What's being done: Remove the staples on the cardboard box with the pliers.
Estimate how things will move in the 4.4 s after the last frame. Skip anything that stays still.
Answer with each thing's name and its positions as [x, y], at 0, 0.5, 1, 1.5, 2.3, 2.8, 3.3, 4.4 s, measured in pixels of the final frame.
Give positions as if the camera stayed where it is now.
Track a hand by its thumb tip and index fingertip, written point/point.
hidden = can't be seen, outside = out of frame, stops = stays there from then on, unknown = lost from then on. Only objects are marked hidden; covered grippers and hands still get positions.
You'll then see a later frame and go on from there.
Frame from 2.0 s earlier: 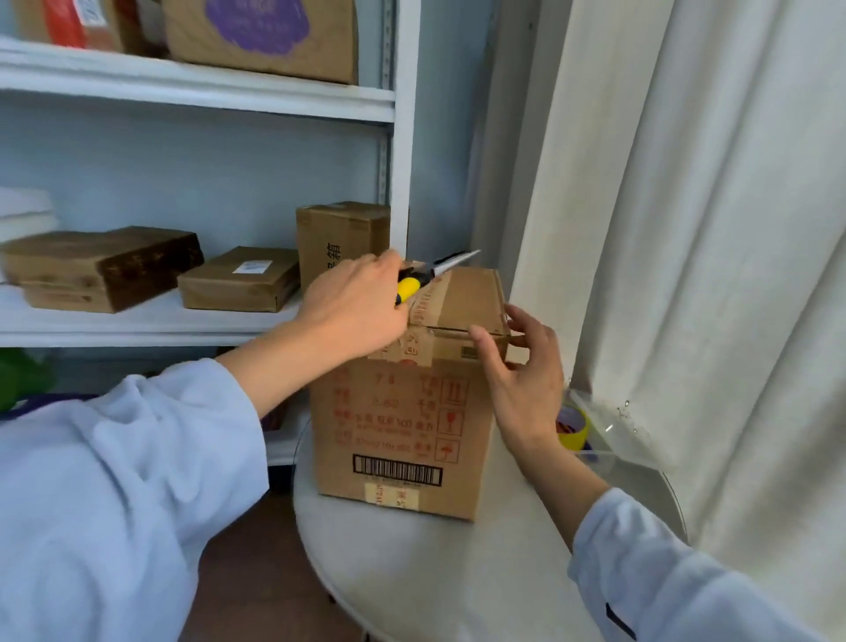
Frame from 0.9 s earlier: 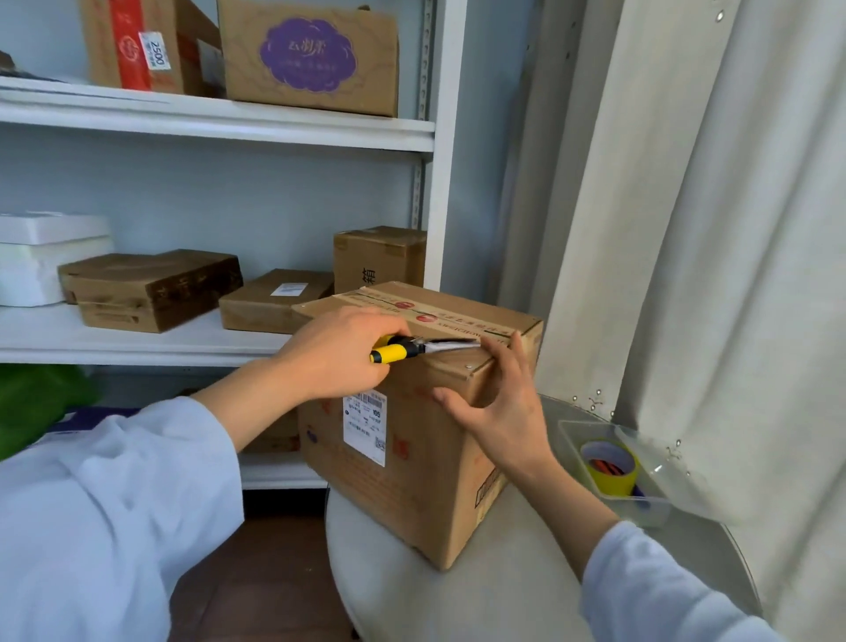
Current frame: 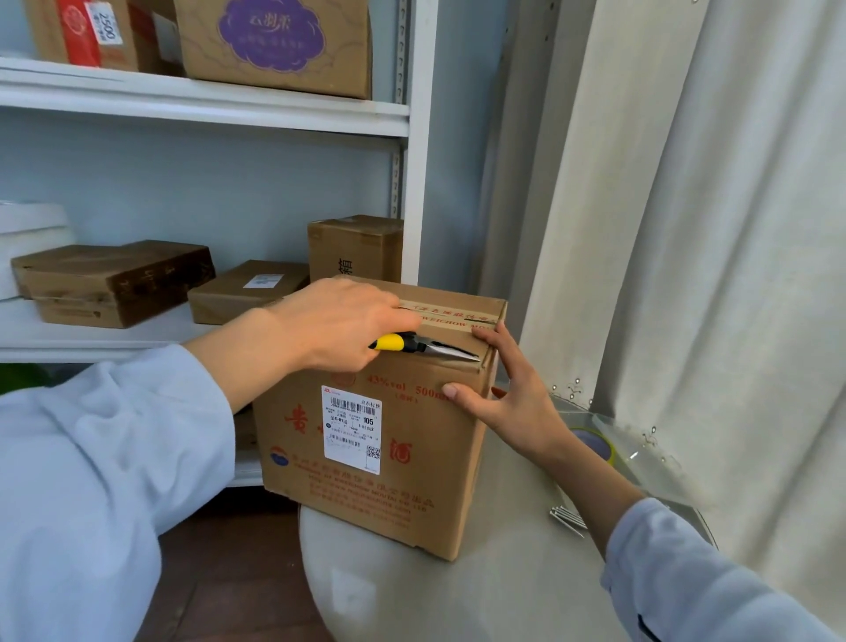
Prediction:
yellow-handled needle-nose pliers: [410, 343] [450, 354] [453, 364] [436, 343] [442, 351] stops
left hand: [394, 336]/[417, 332] [416, 348]/[438, 329] [421, 378]/[429, 347] [411, 340]/[436, 323] [415, 355]/[427, 334] [423, 359]/[432, 345] [423, 347]/[433, 331] [414, 347]/[427, 337]
right hand: [444, 386]/[469, 325] [475, 377]/[486, 325] stops

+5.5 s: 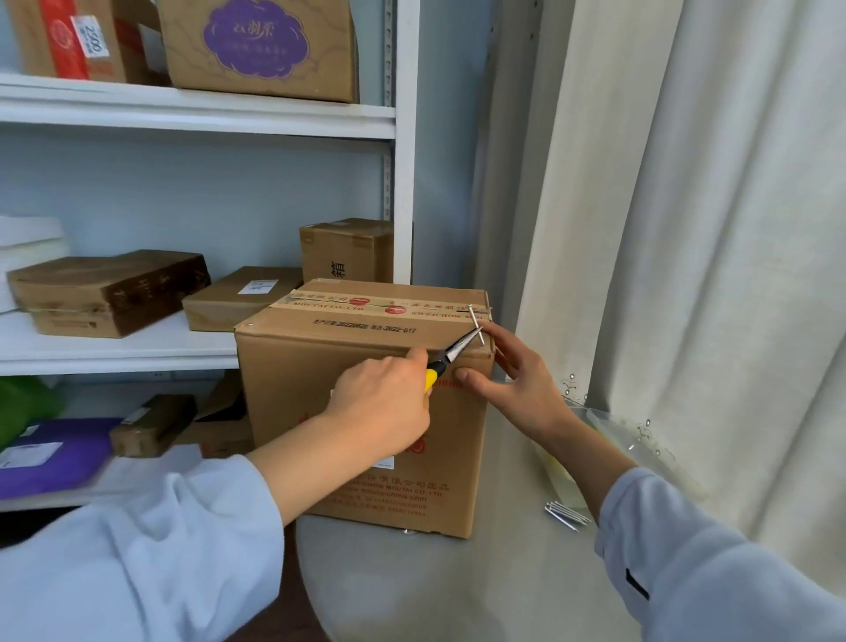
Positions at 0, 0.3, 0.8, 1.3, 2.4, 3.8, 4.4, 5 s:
large cardboard box with red print: [368, 402] [367, 405] [367, 405] [367, 405] [367, 405] [387, 418] [398, 408] [400, 400]
yellow-handled needle-nose pliers: [438, 364] [429, 338] [455, 365] [497, 482] [489, 434] [413, 330] [356, 262] [420, 339]
silver metal nail: [477, 326] [477, 307] [498, 319] [560, 463] hidden hidden hidden hidden
left hand: [429, 376]/[422, 364] [404, 346]/[409, 328] [454, 387]/[439, 381] [490, 511]/[480, 506] [480, 443]/[479, 426] [397, 345]/[396, 336] [366, 294]/[366, 288] [400, 347]/[411, 318]
right hand: [457, 373]/[471, 322] [470, 330]/[477, 307] [497, 303]/[485, 308] [556, 469]/[550, 480] [539, 519]/[535, 504] [304, 406]/[396, 326] [369, 382]/[417, 333] [425, 379]/[466, 322]

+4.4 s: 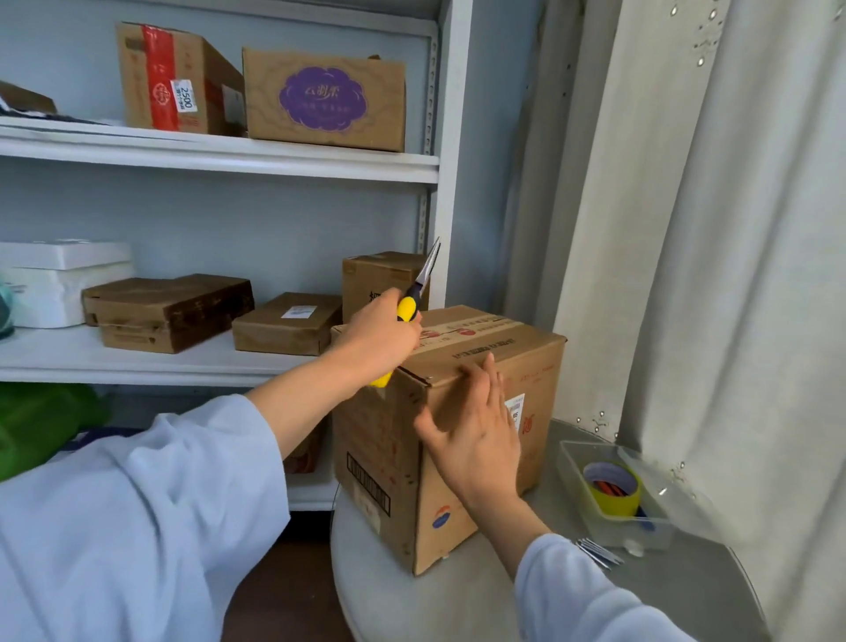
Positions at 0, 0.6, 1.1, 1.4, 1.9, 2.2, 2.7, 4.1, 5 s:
yellow-handled needle-nose pliers: [412, 295] [464, 367] [459, 375] [457, 377] [435, 368] [451, 367] [450, 368] [447, 381] [454, 376]
left hand: [420, 324]/[419, 319] [447, 374]/[456, 347] [461, 375]/[476, 349] [440, 375]/[474, 336] [415, 364]/[458, 334] [451, 367]/[475, 336] [450, 371]/[475, 329] [439, 380]/[442, 334] [427, 375]/[454, 354]
right hand: [419, 403]/[461, 362] [469, 404]/[506, 354] [479, 410]/[513, 360] [482, 412]/[508, 357] [486, 411]/[509, 359] stops

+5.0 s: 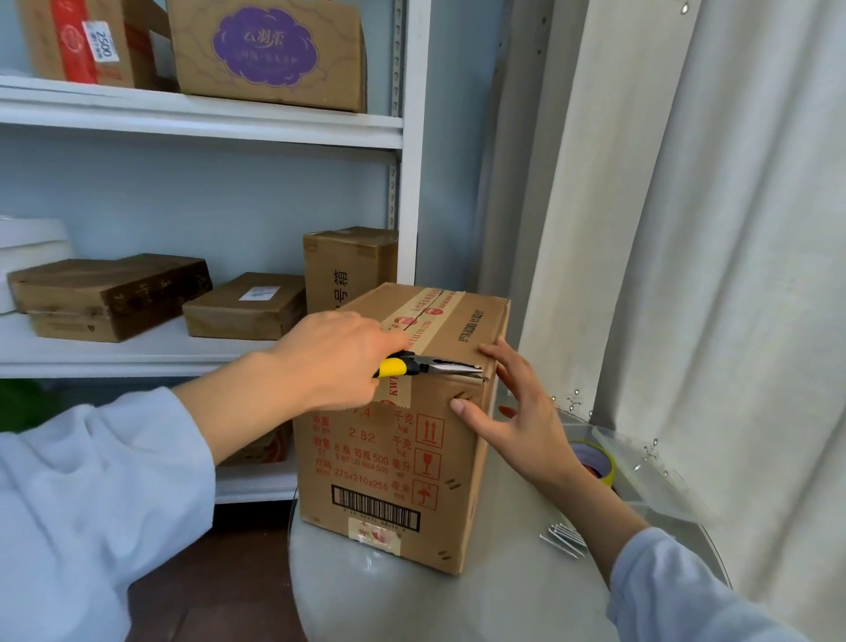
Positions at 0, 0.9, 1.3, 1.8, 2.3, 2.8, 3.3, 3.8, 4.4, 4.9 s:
yellow-handled needle-nose pliers: [412, 364] [413, 375] [418, 387] [417, 374] [419, 381] [416, 379] [416, 374] [418, 353] [453, 403] [500, 486]
silver metal nail: [482, 372] [480, 371] [474, 364] [478, 363] [478, 363] [476, 356] [479, 357] [481, 332] [509, 386] [550, 434]
left hand: [381, 364]/[412, 339] [377, 371]/[401, 337] [388, 398]/[391, 383] [384, 367]/[406, 333] [390, 381]/[399, 345] [389, 383]/[402, 351] [384, 368]/[398, 334] [393, 355]/[403, 324] [420, 410]/[424, 382] [475, 510]/[470, 504]
right hand: [454, 401]/[478, 342] [451, 399]/[478, 342] [454, 402]/[476, 343] [453, 398]/[477, 342] [453, 400]/[477, 341] [454, 399]/[477, 342] [453, 399]/[477, 341] [452, 410]/[482, 334] [506, 370]/[494, 377] [561, 453]/[554, 451]

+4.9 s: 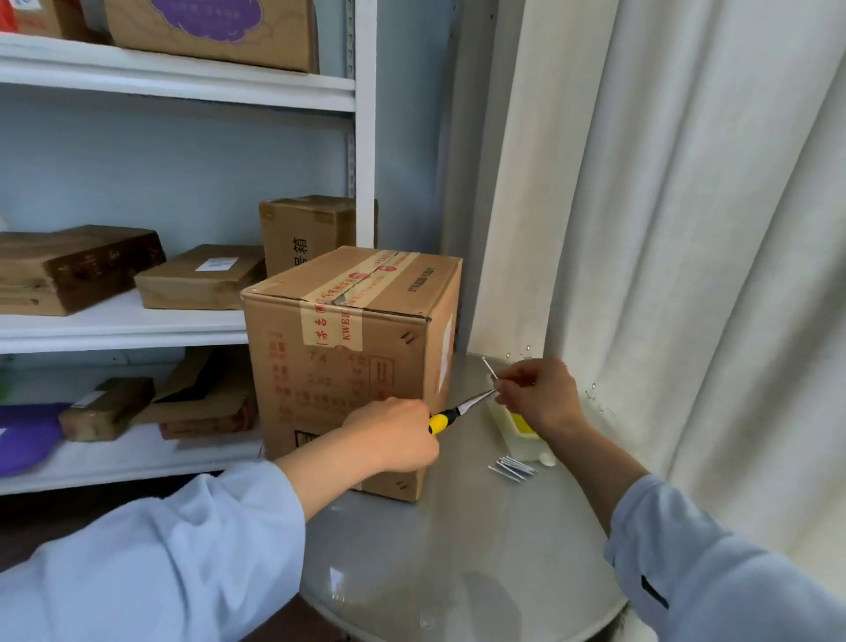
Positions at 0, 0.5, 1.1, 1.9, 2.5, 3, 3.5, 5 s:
yellow-handled needle-nose pliers: [447, 417] [461, 481] [462, 484] [471, 496] [353, 326] [326, 304] [340, 269] [350, 304]
silver metal nail: [492, 371] [499, 488] [497, 479] hidden hidden hidden hidden hidden
left hand: [425, 437]/[421, 434] [443, 502]/[444, 514] [445, 506]/[440, 520] [453, 511]/[446, 510] [338, 340]/[341, 315] [296, 331]/[311, 315] [319, 298]/[335, 275] [323, 300]/[361, 287]
right hand: [502, 387]/[494, 384] [503, 495]/[514, 503] [504, 476]/[506, 489] [504, 455]/[502, 448] [439, 292]/[419, 313] [418, 322]/[418, 287] [322, 337]/[359, 284] [395, 338]/[425, 284]

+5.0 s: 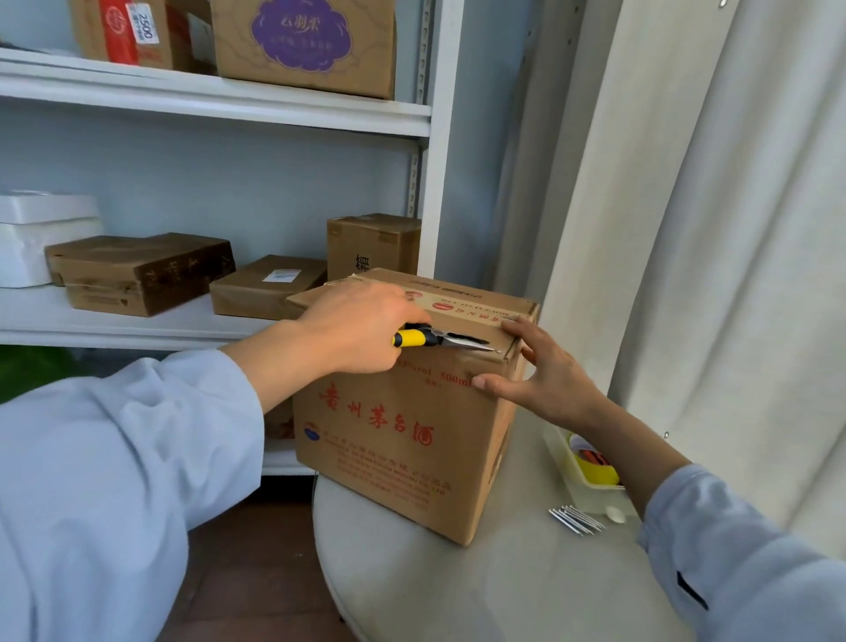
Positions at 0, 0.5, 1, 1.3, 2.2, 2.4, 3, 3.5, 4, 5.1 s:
yellow-handled needle-nose pliers: [427, 336] [439, 329] [446, 334] [447, 348] [453, 352] [455, 350] [453, 358] [464, 369] [459, 358] [458, 363]
left hand: [401, 330]/[438, 319] [413, 323]/[462, 309] [419, 331]/[464, 315] [421, 345]/[458, 325] [430, 347]/[469, 303] [431, 338]/[463, 317] [423, 362]/[434, 328] [439, 383]/[441, 367] [426, 363]/[435, 331] [430, 375]/[432, 359]

